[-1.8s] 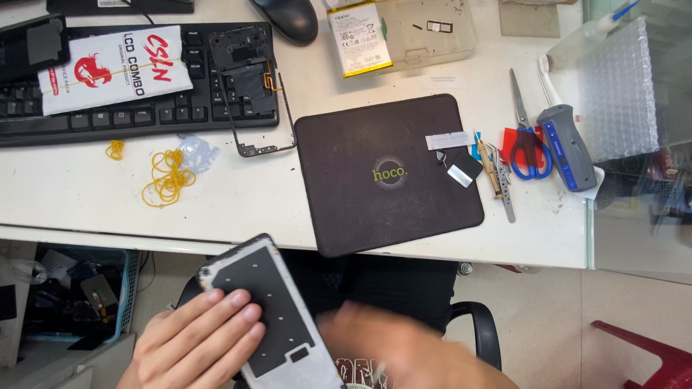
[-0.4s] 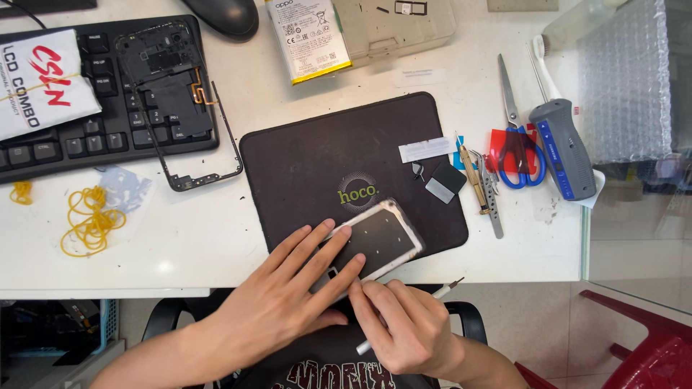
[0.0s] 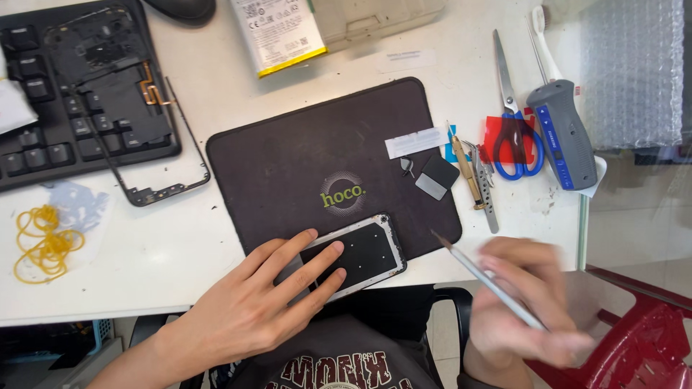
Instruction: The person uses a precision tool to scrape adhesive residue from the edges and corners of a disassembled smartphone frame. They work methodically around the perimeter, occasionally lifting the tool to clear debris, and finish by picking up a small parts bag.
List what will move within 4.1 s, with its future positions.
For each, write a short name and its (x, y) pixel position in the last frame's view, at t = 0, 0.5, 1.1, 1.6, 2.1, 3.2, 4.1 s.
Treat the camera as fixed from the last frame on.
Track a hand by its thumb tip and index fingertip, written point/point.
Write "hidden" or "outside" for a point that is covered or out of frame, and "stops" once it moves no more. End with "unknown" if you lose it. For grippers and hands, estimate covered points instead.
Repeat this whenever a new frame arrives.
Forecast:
silver precision knife: (492, 285) (426, 279) (418, 282) (417, 282) (413, 281) (434, 274) (422, 285)
left hand: (307, 310)/(335, 272) (321, 310)/(341, 269) stops
right hand: (436, 283)/(440, 263) (410, 267)/(419, 253) (403, 267)/(407, 255) (404, 267)/(408, 253) (400, 267)/(404, 249) (417, 260)/(417, 244) (407, 267)/(408, 249)

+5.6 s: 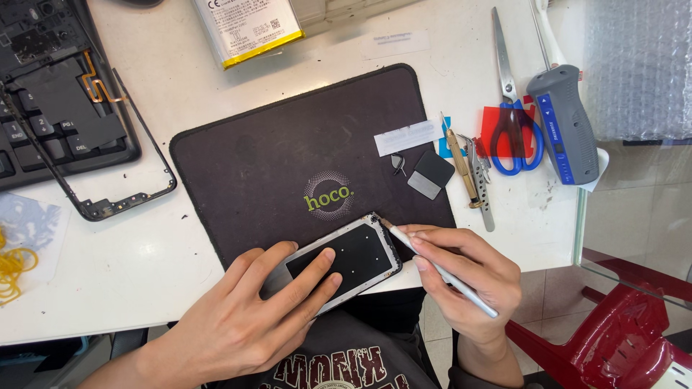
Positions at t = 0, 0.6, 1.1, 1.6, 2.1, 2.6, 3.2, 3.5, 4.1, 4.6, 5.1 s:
silver and black smartphone frame: (329, 267) (325, 268) (317, 269) (319, 268) (317, 267) stops
silver precision knife: (439, 268) (444, 260) (448, 259) (449, 262) (437, 270) (439, 270) (445, 262) (452, 266) (405, 211) (399, 202) (437, 209)
left hand: (308, 326)/(331, 278) (299, 321)/(326, 276) (289, 330)/(322, 281) stops
right hand: (417, 254)/(417, 237) (422, 250)/(421, 232) (426, 251)/(424, 233) (426, 254)/(424, 238) (419, 257)/(418, 240) (417, 256)/(418, 242) (425, 252)/(423, 236) (435, 258)/(433, 241) (371, 227)/(373, 213) (380, 224)/(385, 210) (403, 228)/(411, 217)

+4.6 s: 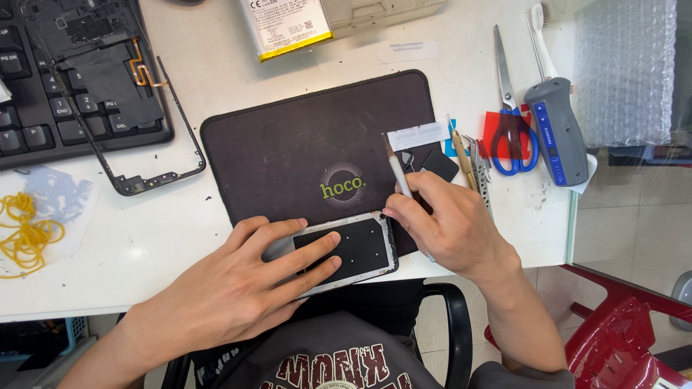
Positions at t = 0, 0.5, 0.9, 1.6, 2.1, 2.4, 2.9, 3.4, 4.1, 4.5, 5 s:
silver precision knife: (407, 194) (442, 200) (481, 202) (471, 242) (415, 210) (442, 209) (465, 240) (464, 236) (447, 245) (454, 247) (437, 247)
left hand: (295, 309)/(334, 263) (298, 308)/(335, 263) (300, 308)/(335, 264) (297, 308)/(334, 261) (299, 311)/(336, 265) (299, 312)/(335, 266) (299, 310)/(329, 271) (309, 308)/(331, 270) stops
right hand: (388, 215)/(394, 201) (410, 218)/(417, 208) (446, 209)/(450, 203) (436, 232)/(436, 217) (382, 216)/(389, 203) (417, 203)/(419, 187) (441, 240)/(441, 225) (436, 232)/(437, 219) (424, 240)/(425, 227) stops

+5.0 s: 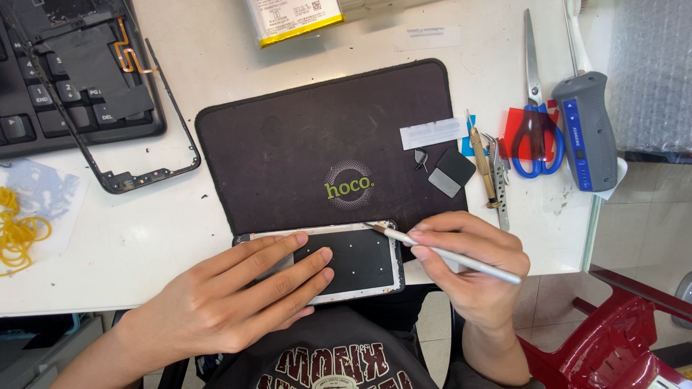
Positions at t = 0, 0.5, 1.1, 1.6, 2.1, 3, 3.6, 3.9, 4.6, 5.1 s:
silver precision knife: (442, 252) (453, 257) (451, 256) (429, 255) (445, 259) (447, 252) (434, 252) (433, 252) (460, 253) (457, 243)
right hand: (425, 245)/(428, 232) (421, 245)/(424, 231) (417, 244)/(421, 231) (411, 249)/(416, 235) (411, 246)/(414, 232) (417, 243)/(421, 231) (414, 246)/(417, 234) (410, 248)/(411, 233) (432, 246)/(434, 233) (431, 241)/(430, 223)

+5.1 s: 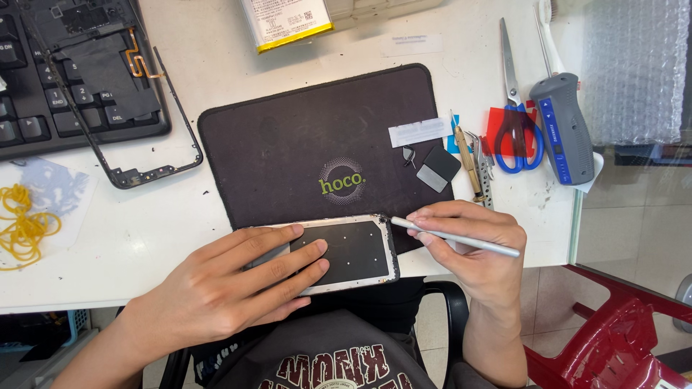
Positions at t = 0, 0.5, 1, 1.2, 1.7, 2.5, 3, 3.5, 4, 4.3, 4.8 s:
silver precision knife: (449, 236) (447, 235) (451, 236) (447, 233) (433, 237) (456, 244) (455, 243) (451, 246) (446, 245) (453, 243) (452, 243)
right hand: (424, 234)/(422, 216) (422, 234)/(422, 216) (421, 233)/(421, 215) (422, 234)/(420, 217) (407, 237)/(405, 218) (429, 240)/(432, 225) (427, 239)/(433, 223) (425, 240)/(429, 228) (419, 240)/(422, 226) (426, 238)/(430, 223) (425, 237)/(429, 222)

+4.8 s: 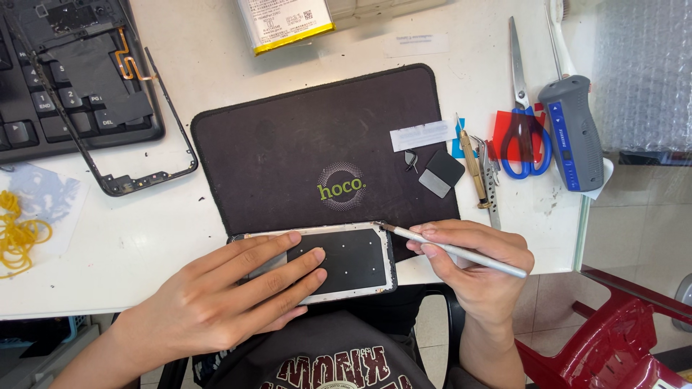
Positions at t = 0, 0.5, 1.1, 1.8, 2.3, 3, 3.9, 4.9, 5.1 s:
right hand: (424, 243)/(429, 228) (423, 244)/(429, 229) (418, 243)/(422, 230) (419, 245)/(424, 231) (420, 246)/(425, 231) (415, 247)/(419, 233) stops

